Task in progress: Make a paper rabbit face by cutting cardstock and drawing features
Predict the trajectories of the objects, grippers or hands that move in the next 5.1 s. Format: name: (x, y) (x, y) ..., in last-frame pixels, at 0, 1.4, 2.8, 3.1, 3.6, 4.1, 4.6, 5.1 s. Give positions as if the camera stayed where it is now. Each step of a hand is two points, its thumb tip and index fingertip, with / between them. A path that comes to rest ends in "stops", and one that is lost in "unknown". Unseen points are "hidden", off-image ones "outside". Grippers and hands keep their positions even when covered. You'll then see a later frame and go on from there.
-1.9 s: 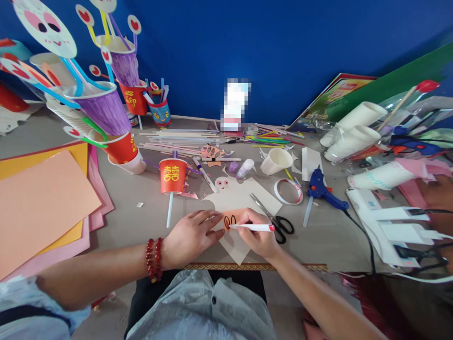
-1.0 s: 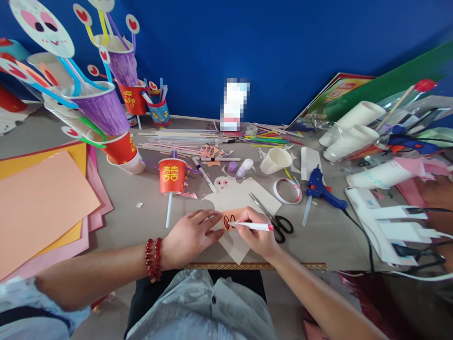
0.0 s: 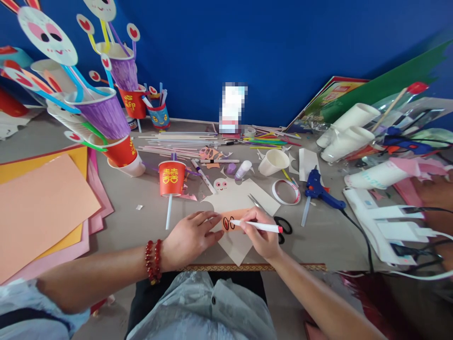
right hand: (242, 220)/(244, 226) (243, 221)/(245, 227) (244, 225)/(248, 232) (245, 225)/(249, 233) (243, 220)/(246, 227) (243, 221)/(246, 228) (245, 222)/(248, 230) (244, 224)/(250, 233)

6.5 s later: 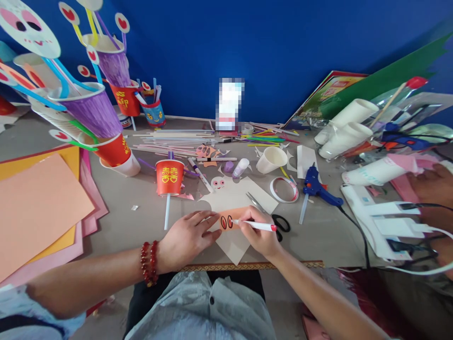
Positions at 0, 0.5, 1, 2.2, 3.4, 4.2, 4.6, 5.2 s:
white marker with red end: (256, 225) (256, 225) (256, 226) (258, 225) (258, 219) (262, 234) (246, 239) (248, 228)
left hand: (213, 235)/(220, 231) (213, 235)/(220, 230) (213, 235)/(221, 230) (213, 236)/(220, 231) (212, 236)/(220, 231) (224, 231)/(225, 221) (218, 253)/(237, 228) (229, 237)/(248, 217)
right hand: (241, 220)/(244, 228) (242, 222)/(245, 230) (242, 223)/(245, 231) (242, 220)/(246, 229) (249, 215)/(248, 213) (261, 242)/(257, 249) (239, 245)/(239, 255) (235, 230)/(232, 242)

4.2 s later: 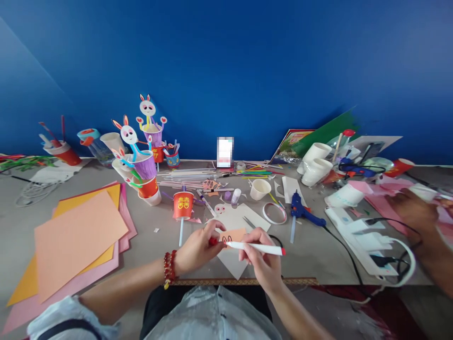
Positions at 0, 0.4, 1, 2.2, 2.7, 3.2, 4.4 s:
white marker with red end: (255, 247) (244, 253) (245, 244) (227, 183) stops
peach cardstock strip with drawn ears: (233, 237) (233, 237) (233, 237) (233, 237) (233, 237) (236, 238) (232, 221)
black-handled scissors: (265, 237) (265, 237) (265, 237) (265, 239) (275, 247) (258, 236) (267, 224)
left hand: (224, 242)/(224, 234) (221, 257)/(232, 236) (223, 231)/(236, 224) (231, 256)/(227, 237) (226, 247)/(229, 235) (227, 243)/(231, 225) (223, 230)/(223, 237)
right hand: (246, 242)/(245, 249) (233, 246)/(234, 254) (230, 236)/(230, 248) (273, 245)/(272, 244) (275, 249)/(272, 245) (256, 242)/(259, 239) (260, 224)/(264, 225)

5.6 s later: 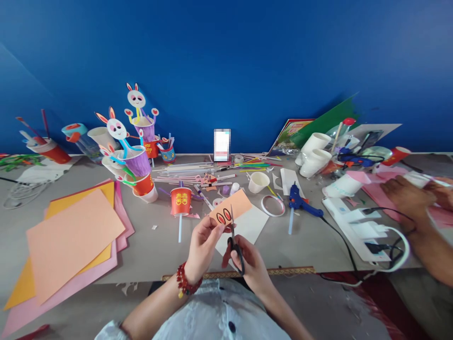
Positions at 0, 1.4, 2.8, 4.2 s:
peach cardstock strip with drawn ears: (231, 210) (229, 211) (233, 216) (233, 220)
left hand: (223, 223)/(222, 231) (221, 224)/(220, 231) (218, 212)/(220, 221) (217, 214)/(217, 224)
right hand: (230, 248)/(231, 254) (230, 250)/(231, 257) (231, 258)/(231, 261) (235, 258)/(235, 264)

